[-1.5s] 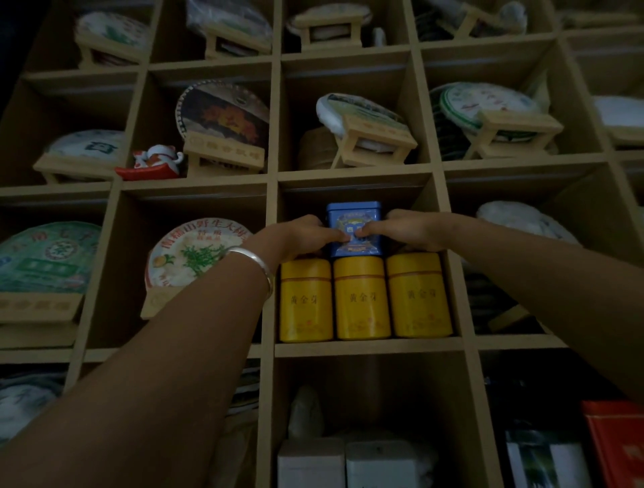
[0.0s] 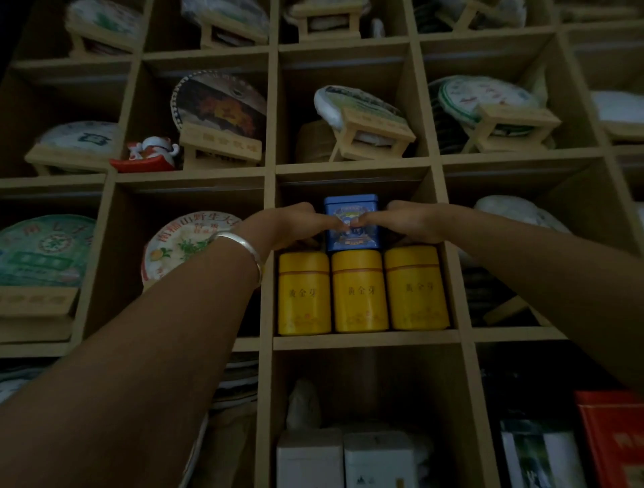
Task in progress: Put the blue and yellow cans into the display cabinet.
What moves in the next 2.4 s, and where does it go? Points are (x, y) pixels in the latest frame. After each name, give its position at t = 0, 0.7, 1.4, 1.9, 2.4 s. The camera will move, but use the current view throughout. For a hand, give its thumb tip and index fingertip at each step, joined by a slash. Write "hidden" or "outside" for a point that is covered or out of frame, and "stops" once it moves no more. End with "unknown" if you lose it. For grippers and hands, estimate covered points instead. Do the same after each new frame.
left hand: (347, 225)/(328, 226) (377, 237)/(374, 201) (411, 280)/(407, 244) (412, 274)/(405, 244) (410, 272)/(409, 235)
right hand: (349, 222)/(366, 222) (424, 244)/(421, 200) (426, 289)/(423, 249) (424, 285)/(411, 244) (423, 276)/(412, 237)

